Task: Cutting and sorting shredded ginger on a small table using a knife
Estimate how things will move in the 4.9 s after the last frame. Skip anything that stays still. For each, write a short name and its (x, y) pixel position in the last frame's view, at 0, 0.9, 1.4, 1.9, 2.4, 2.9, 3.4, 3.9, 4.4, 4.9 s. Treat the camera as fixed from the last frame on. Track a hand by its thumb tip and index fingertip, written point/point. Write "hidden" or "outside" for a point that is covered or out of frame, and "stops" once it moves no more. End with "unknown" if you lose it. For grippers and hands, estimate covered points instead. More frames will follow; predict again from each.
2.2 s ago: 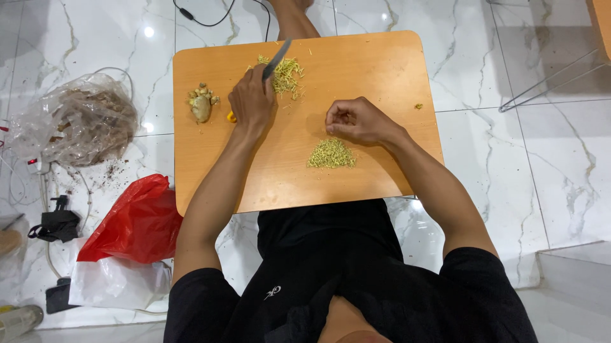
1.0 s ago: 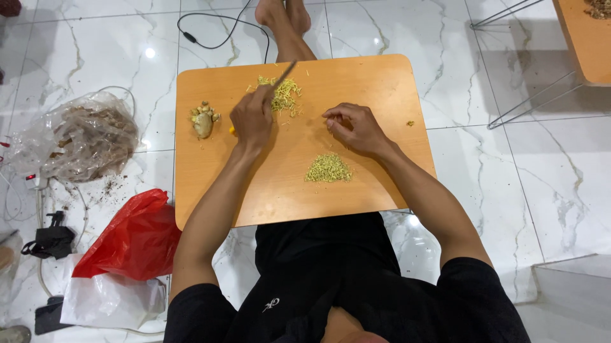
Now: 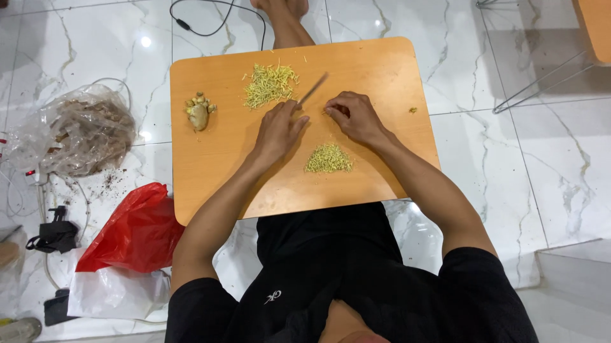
knife with yellow handle: (296, 108) (306, 128) stops
left hand: (308, 121)/(303, 112) (307, 138)/(317, 117) (308, 138)/(317, 119) (310, 136)/(318, 116) (308, 136)/(316, 118) stops

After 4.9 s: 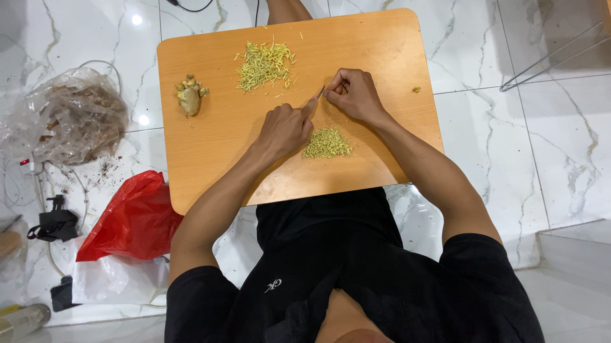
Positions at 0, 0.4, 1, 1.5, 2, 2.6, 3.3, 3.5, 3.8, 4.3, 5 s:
knife with yellow handle: (302, 114) (302, 116) (301, 121) (302, 128) (288, 112) (292, 117) (300, 138) (295, 141) (299, 140) (294, 142) (296, 114)
left hand: (306, 122)/(315, 104) (305, 124)/(314, 104) (304, 126)/(312, 109) (306, 128)/(313, 106) (287, 114)/(293, 112) (295, 125)/(284, 127) (305, 134)/(307, 127) (297, 141)/(296, 143) (303, 138)/(310, 123) (297, 140)/(296, 142) (289, 119)/(303, 110)
right hand: (328, 97)/(329, 91) (329, 98)/(329, 93) (328, 98)/(329, 93) (327, 100)/(330, 94) (344, 81)/(333, 81) (332, 104)/(331, 97) (330, 111)/(333, 107) (330, 112)/(333, 107) (330, 113)/(334, 108) (331, 113)/(334, 109) (334, 100)/(332, 93)

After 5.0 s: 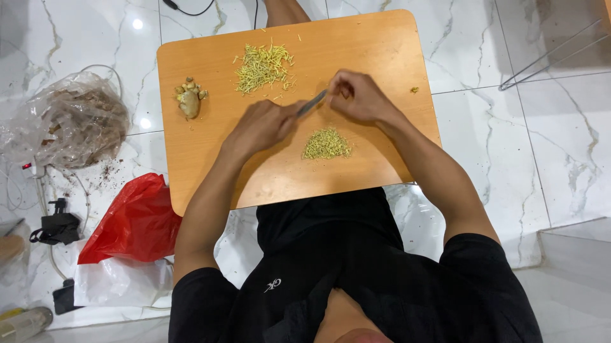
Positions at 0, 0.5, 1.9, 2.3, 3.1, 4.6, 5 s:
knife with yellow handle: (294, 116) (288, 126) (237, 75) (243, 67) (246, 65) (303, 112) (295, 107)
left hand: (287, 121)/(301, 113) (285, 134)/(306, 130) (251, 68)/(249, 55) (242, 74)/(246, 63) (241, 76)/(249, 54) (307, 104)/(315, 100) (313, 102)/(319, 93)
right hand: (333, 102)/(330, 95) (341, 71)/(337, 67) (326, 133)/(318, 130) (324, 125)/(316, 125) (322, 117)/(315, 114) (318, 100)/(314, 95) (319, 87)/(318, 88)

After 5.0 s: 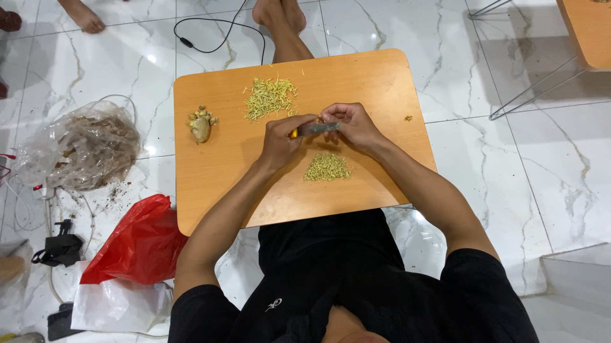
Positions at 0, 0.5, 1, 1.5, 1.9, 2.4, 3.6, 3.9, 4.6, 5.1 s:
knife with yellow handle: (300, 131) (303, 137) (305, 141) (305, 144) (302, 138) (295, 126) (302, 150) stops
left hand: (315, 128)/(321, 120) (316, 129)/(321, 117) (317, 134)/(326, 124) (323, 146)/(323, 129) (315, 136)/(318, 128) (298, 139)/(302, 113) (308, 153)/(312, 127) stops
right hand: (321, 116)/(320, 117) (324, 120)/(320, 122) (322, 131)/(319, 129) (323, 132)/(320, 132) (320, 132)/(319, 130) (325, 130)/(323, 127) stops

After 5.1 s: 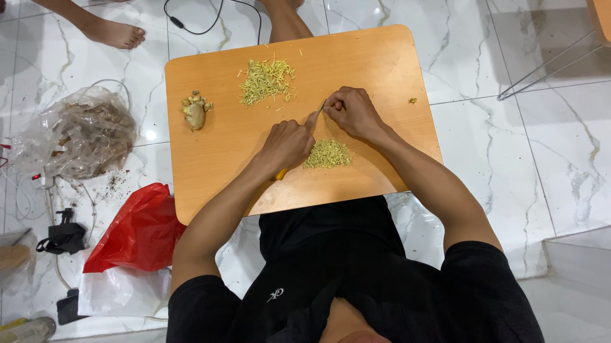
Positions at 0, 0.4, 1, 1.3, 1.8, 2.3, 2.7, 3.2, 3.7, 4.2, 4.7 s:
knife with yellow handle: (303, 136) (303, 136) (304, 136) (302, 131) (293, 129) (290, 123) (239, 79) (271, 70) (267, 65) (304, 115) (303, 118)
left hand: (309, 137)/(314, 115) (310, 137)/(316, 114) (310, 137)/(316, 115) (305, 136)/(316, 117) (292, 136)/(311, 134) (290, 132)/(305, 130) (245, 80)/(248, 78) (273, 70)/(275, 66) (264, 67)/(271, 62) (311, 113)/(319, 108) (314, 115)/(315, 109)
right hand: (328, 113)/(327, 110) (330, 112)/(330, 109) (333, 111)/(331, 108) (334, 112)/(330, 108) (336, 92)/(333, 94) (331, 122)/(328, 120) (330, 146)/(326, 141) (325, 136)/(324, 136) (327, 116)/(321, 120) (323, 109)/(312, 109) (322, 116)/(320, 114)

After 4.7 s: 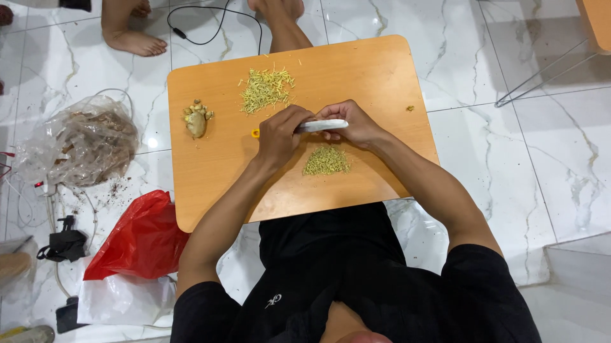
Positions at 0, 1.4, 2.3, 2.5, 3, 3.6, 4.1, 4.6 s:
knife with yellow handle: (302, 128) (305, 132) (294, 127) (294, 122) (302, 143) stops
left hand: (312, 124)/(312, 119) (307, 133)/(316, 123) (302, 132)/(301, 116) (298, 137)/(301, 107) (306, 148)/(311, 121) stops

